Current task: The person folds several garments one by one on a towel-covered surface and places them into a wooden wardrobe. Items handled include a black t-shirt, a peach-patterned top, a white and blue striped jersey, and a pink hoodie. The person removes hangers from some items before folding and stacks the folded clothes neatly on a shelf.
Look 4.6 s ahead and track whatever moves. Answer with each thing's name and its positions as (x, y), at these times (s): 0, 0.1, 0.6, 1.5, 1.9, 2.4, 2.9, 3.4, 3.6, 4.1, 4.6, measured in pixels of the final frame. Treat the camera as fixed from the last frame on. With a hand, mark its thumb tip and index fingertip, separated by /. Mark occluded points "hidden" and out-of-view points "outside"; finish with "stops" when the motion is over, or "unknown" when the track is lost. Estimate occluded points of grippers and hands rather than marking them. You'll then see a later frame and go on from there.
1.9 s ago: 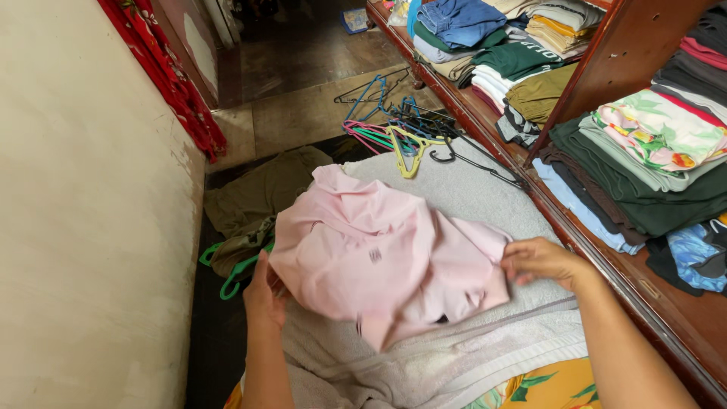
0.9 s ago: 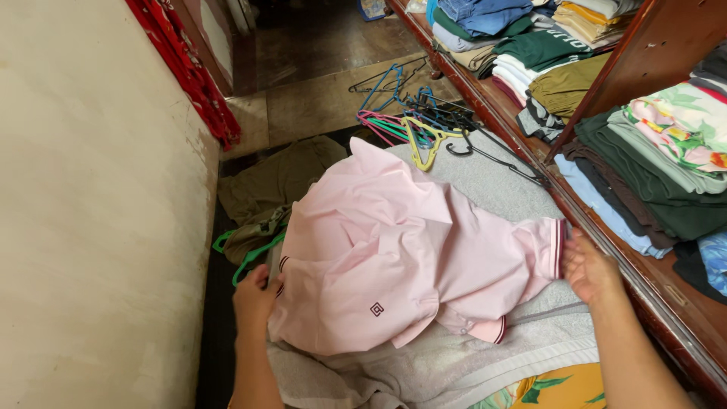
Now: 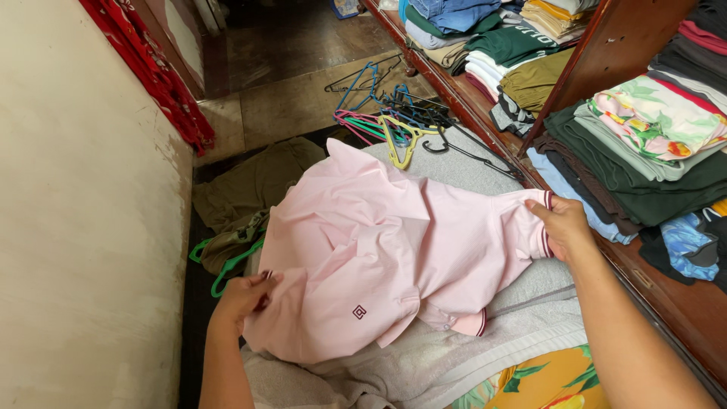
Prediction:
pink polo shirt: (389, 256) (388, 257) (383, 208) (373, 221) (376, 222) (375, 220) (378, 242) (381, 235) (379, 236) (380, 236) (385, 231)
left hand: (282, 283)/(280, 290) (289, 293)/(288, 299) (154, 209)/(162, 209) (298, 257)/(301, 257) (319, 268)/(321, 258) (320, 261)/(313, 260) (340, 340)/(349, 329) (369, 261)/(364, 254) (364, 262)/(362, 262) (364, 255)/(361, 252) (367, 260)/(365, 260)
right hand: (524, 206)/(518, 205) (520, 209)/(515, 212) (618, 136)/(608, 132) (444, 242)/(438, 235) (430, 264)/(421, 249) (428, 252)/(431, 251) (430, 315)/(425, 313) (390, 253)/(386, 244) (383, 258)/(382, 249) (379, 256)/(378, 255) (384, 257)/(384, 255)

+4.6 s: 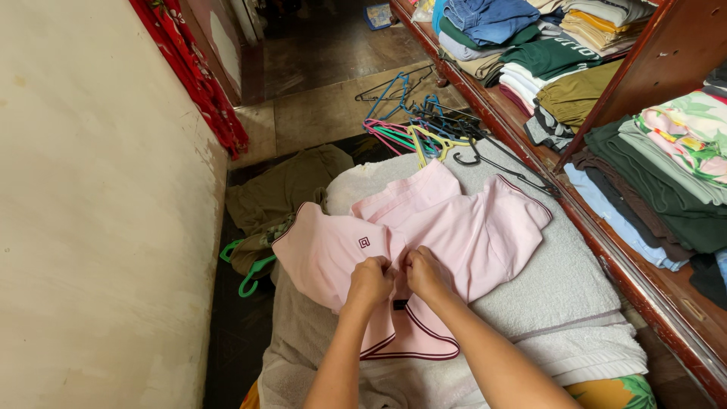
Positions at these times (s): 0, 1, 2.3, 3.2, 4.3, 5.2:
pink polo shirt: (411, 242) (408, 244) (409, 238) (416, 260) (423, 264) (429, 250)
left hand: (393, 270)/(389, 270) (399, 263)/(397, 263) (399, 270)/(397, 267) (261, 298)/(247, 279) (289, 284)/(295, 288) (305, 293)/(299, 292)
right hand: (408, 268)/(409, 266) (411, 260)/(406, 262) (417, 266)/(414, 250) (579, 252)/(575, 236) (529, 229)/(522, 231) (553, 235)/(545, 238)

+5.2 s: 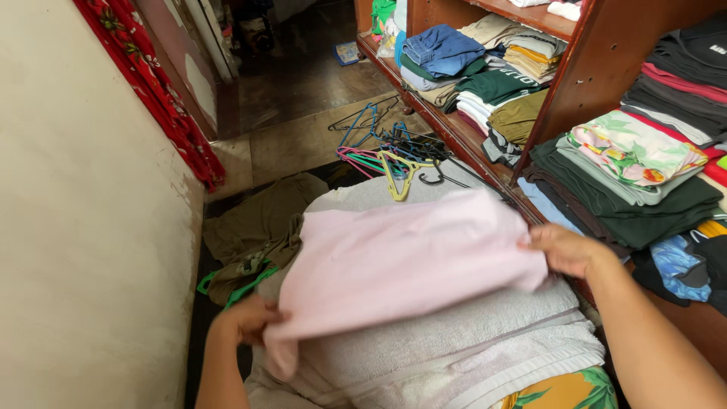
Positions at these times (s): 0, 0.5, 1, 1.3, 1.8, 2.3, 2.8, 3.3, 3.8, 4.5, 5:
pink polo shirt: (407, 264) (407, 235) (407, 230) (405, 213) (407, 253) (404, 265) (406, 247) (403, 259) (403, 250) (405, 188) (409, 164)
left hand: (290, 313)/(285, 313) (247, 248)/(262, 246) (256, 220)/(263, 211) (262, 173)/(264, 163) (301, 327)/(299, 317) (311, 334)/(310, 329) (312, 266)/(309, 272) (292, 284)/(308, 310) (303, 257)/(304, 268) (188, 170)/(211, 172) (230, 79)/(237, 89)
right hand: (519, 243)/(514, 246) (595, 200)/(561, 196) (559, 159)/(542, 156) (546, 126)/(537, 117) (530, 263)/(524, 261) (518, 275)/(519, 283) (517, 273)/(521, 284) (516, 273)/(520, 284) (515, 272)/(520, 282) (617, 106)/(607, 109) (575, 40)/(565, 38)

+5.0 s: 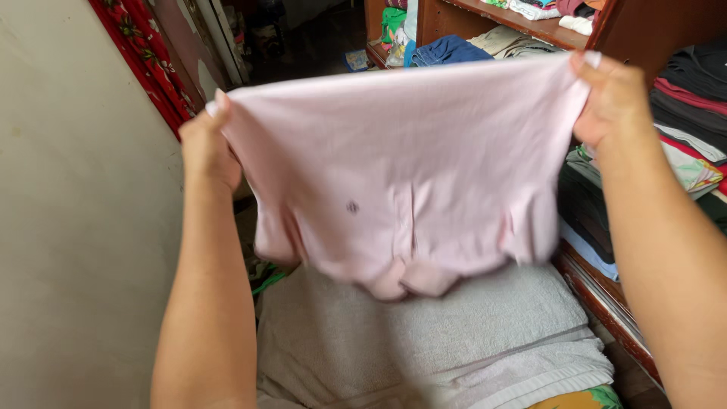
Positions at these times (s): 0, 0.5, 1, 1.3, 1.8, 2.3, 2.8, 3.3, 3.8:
pink polo shirt: (406, 176) (410, 265) (404, 282) (402, 284) (402, 279) (389, 277) (291, 261) (308, 254) (331, 231)
left hand: (229, 91)/(236, 100) (295, 327)/(296, 327) (296, 265)/(289, 266) (304, 252)/(300, 241) (301, 251)/(279, 238) (370, 254)/(375, 232) (141, 228)/(140, 212) (161, 210)/(156, 231) (217, 182)/(239, 183)
right hand: (570, 57)/(561, 55) (536, 281)/(531, 279) (493, 227)/(493, 239) (475, 213)/(486, 224) (483, 220)/(482, 220) (406, 277)/(404, 245) (453, 234)/(443, 227) (476, 235)/(472, 207) (461, 164)/(447, 165)

